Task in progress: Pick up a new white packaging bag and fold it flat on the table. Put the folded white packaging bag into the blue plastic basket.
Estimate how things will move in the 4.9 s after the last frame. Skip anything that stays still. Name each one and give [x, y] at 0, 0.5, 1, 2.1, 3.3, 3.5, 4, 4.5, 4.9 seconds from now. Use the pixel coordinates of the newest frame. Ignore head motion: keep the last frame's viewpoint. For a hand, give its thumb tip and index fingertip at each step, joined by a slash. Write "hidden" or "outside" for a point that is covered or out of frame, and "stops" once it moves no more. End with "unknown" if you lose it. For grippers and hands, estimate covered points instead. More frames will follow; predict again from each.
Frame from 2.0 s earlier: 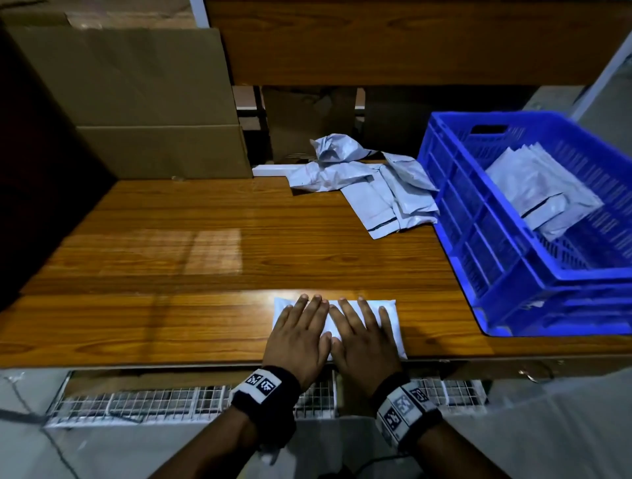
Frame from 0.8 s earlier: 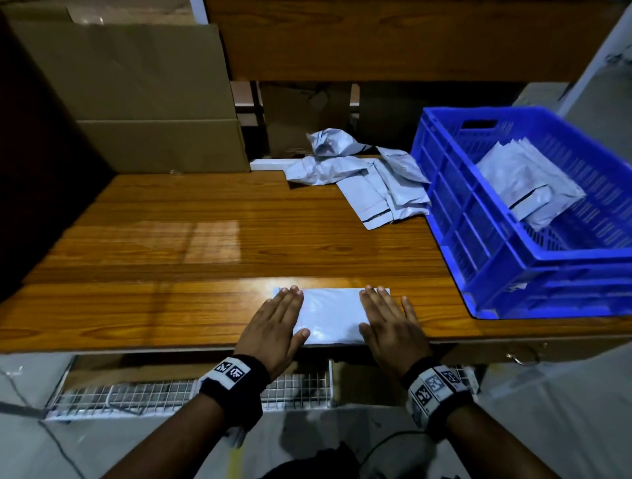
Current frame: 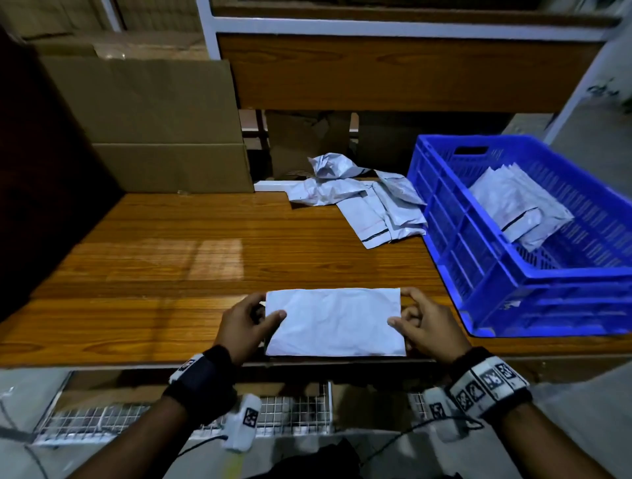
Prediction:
white packaging bag: [335, 322] [332, 329] [332, 329] [330, 331] [389, 292] [483, 197] [523, 177] [499, 202] [497, 199]
left hand: [284, 314]/[277, 305] [315, 334]/[314, 323] [321, 341]/[317, 320] [296, 343]/[300, 316] [316, 243]/[321, 231] [392, 221]/[392, 191] [480, 189]/[456, 162] [496, 180]/[458, 164] [482, 183]/[455, 166]
right hand: [390, 320]/[393, 297] [340, 333]/[338, 323] [329, 353]/[328, 325] [363, 339]/[356, 315] [393, 320]/[386, 252] [495, 241]/[486, 165] [530, 184]/[516, 150] [500, 214]/[486, 185] [503, 224]/[483, 194]

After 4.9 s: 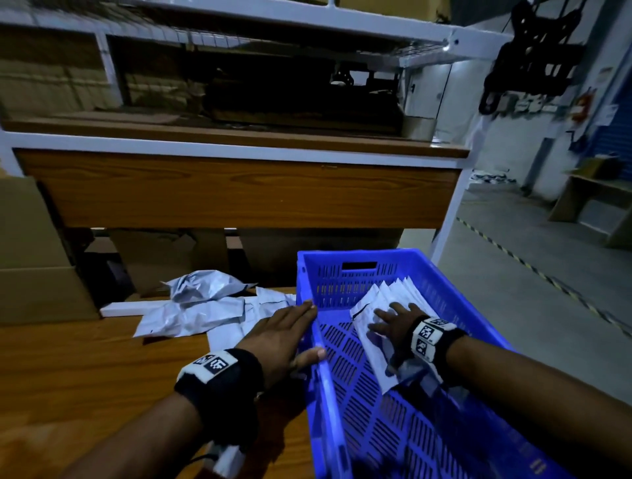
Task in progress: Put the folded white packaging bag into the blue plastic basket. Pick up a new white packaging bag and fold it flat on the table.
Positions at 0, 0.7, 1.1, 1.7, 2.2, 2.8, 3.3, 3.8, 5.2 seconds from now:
white packaging bag: [275, 300] [278, 310] [267, 328] outside outside outside outside outside outside
left hand: [324, 352]/[316, 305] [275, 359]/[275, 324] [247, 379]/[251, 343] outside outside outside outside outside outside
right hand: [388, 370]/[369, 323] [281, 422]/[289, 369] outside outside outside outside outside outside outside

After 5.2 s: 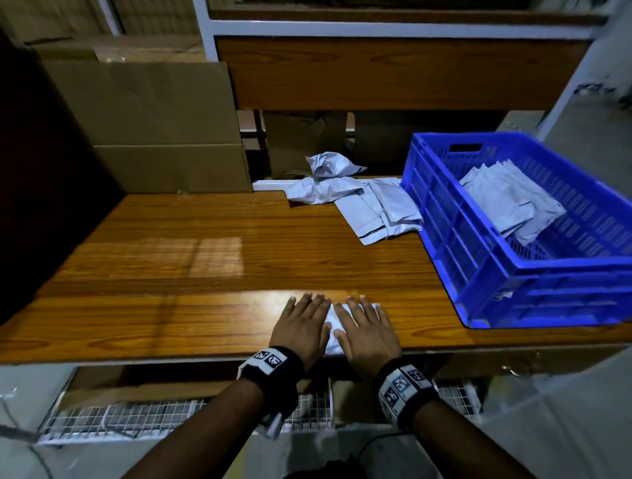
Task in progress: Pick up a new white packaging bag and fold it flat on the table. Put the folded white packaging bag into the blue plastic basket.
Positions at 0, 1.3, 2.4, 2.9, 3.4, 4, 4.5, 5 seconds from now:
white packaging bag: [335, 327] [332, 345] [336, 326] [336, 326] [335, 328] [336, 330] [334, 332] [396, 273]
left hand: [330, 323]/[327, 298] [282, 362]/[305, 327] [329, 336]/[326, 311] [328, 337]/[327, 309] [323, 338]/[320, 314] [314, 340]/[307, 312] [303, 327]/[298, 298] [322, 274]/[326, 243]
right hand: [339, 335]/[340, 317] [385, 365]/[364, 325] [336, 340]/[337, 314] [336, 340]/[335, 314] [344, 339]/[345, 310] [358, 337]/[363, 311] [356, 358]/[338, 331] [411, 298]/[399, 266]

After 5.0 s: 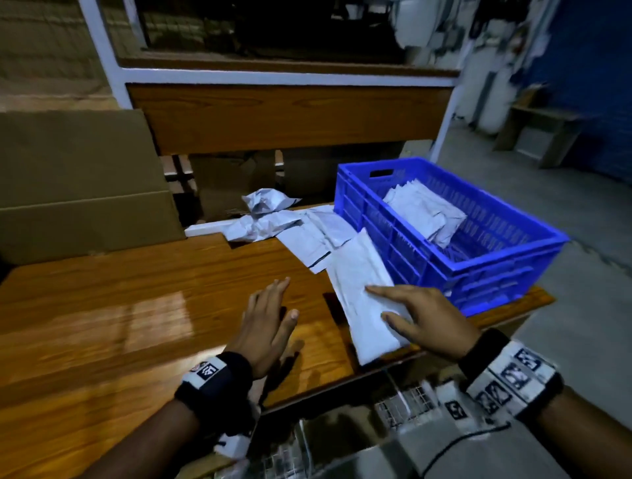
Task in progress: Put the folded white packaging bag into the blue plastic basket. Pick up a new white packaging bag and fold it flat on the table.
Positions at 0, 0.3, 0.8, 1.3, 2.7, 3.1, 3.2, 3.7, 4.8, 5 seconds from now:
white packaging bag: [365, 294] [452, 172] [422, 206] [411, 207] [421, 212] stops
white packaging bag: [333, 227] [333, 227] [333, 227] [333, 227] [336, 224] [333, 237] [331, 255] [297, 361] [299, 355] [298, 354]
left hand: [296, 310]/[291, 278] [381, 248]/[372, 220] [423, 210]/[395, 194] [406, 216]/[384, 198] [353, 235]/[347, 235] [326, 239]/[332, 240] [318, 259]/[325, 255] [250, 366]/[259, 360] [285, 362]/[276, 332] [286, 360]/[276, 330]
right hand: [383, 315]/[366, 287] [462, 210]/[449, 160] [426, 215]/[408, 190] [421, 208]/[407, 181] [416, 377]/[416, 374] [448, 343]/[438, 334] [423, 347]/[415, 327] [325, 388]/[306, 352] [291, 366]/[285, 335] [297, 359]/[293, 329]

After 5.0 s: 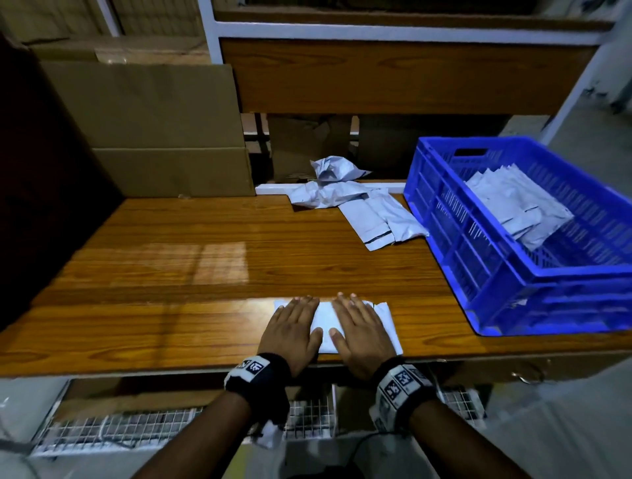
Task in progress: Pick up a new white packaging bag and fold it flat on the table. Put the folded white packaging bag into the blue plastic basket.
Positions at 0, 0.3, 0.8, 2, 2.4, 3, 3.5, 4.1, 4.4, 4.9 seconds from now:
white packaging bag: [334, 326] [334, 327] [333, 327] [340, 331] [340, 331] [338, 331] [338, 333] [406, 276] [537, 158] [483, 202]
left hand: [319, 329]/[316, 299] [326, 332]/[322, 303] [315, 322]/[312, 296] [284, 318]/[275, 312] [329, 330]/[327, 310] [325, 333]/[311, 302] [303, 337]/[299, 304] [335, 238]/[338, 238] [444, 206]/[443, 190] [495, 203]/[465, 173]
right hand: [331, 331]/[333, 301] [339, 334]/[344, 305] [347, 334]/[353, 301] [396, 315]/[407, 302] [335, 334]/[335, 311] [347, 335]/[360, 312] [356, 373]/[355, 326] [428, 287]/[406, 258] [543, 184]/[547, 124] [496, 219]/[483, 182]

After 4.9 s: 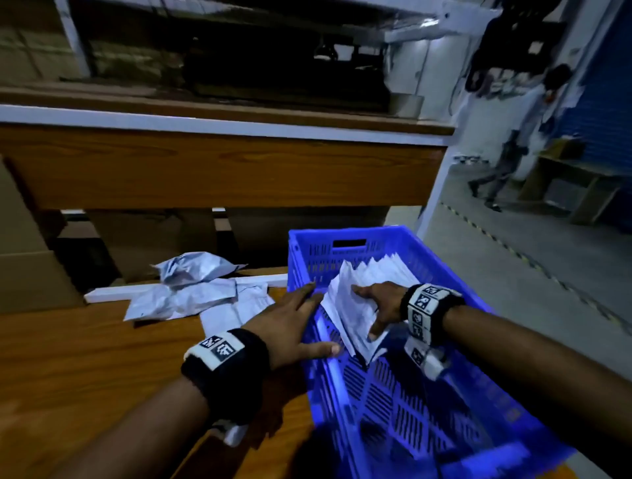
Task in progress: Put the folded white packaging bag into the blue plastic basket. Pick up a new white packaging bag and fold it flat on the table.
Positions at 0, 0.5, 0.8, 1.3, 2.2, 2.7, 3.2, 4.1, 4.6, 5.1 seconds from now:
white packaging bag: [357, 311] [343, 319] [347, 319] [353, 311] [355, 328] stops
white packaging bag with black stripe: [220, 321] [220, 321] [220, 321] [220, 321] [227, 331] [197, 402] outside outside outside outside
left hand: [337, 350]/[321, 289] [338, 350]/[325, 289] [337, 349]/[323, 289] [335, 349]/[321, 290] [257, 378]/[250, 348] outside/[149, 477] outside outside outside outside
right hand: [369, 338]/[358, 284] [343, 309]/[353, 281] [346, 322]/[351, 291] [354, 307]/[357, 285] [359, 325]/[356, 302] outside/[192, 437] outside outside outside outside

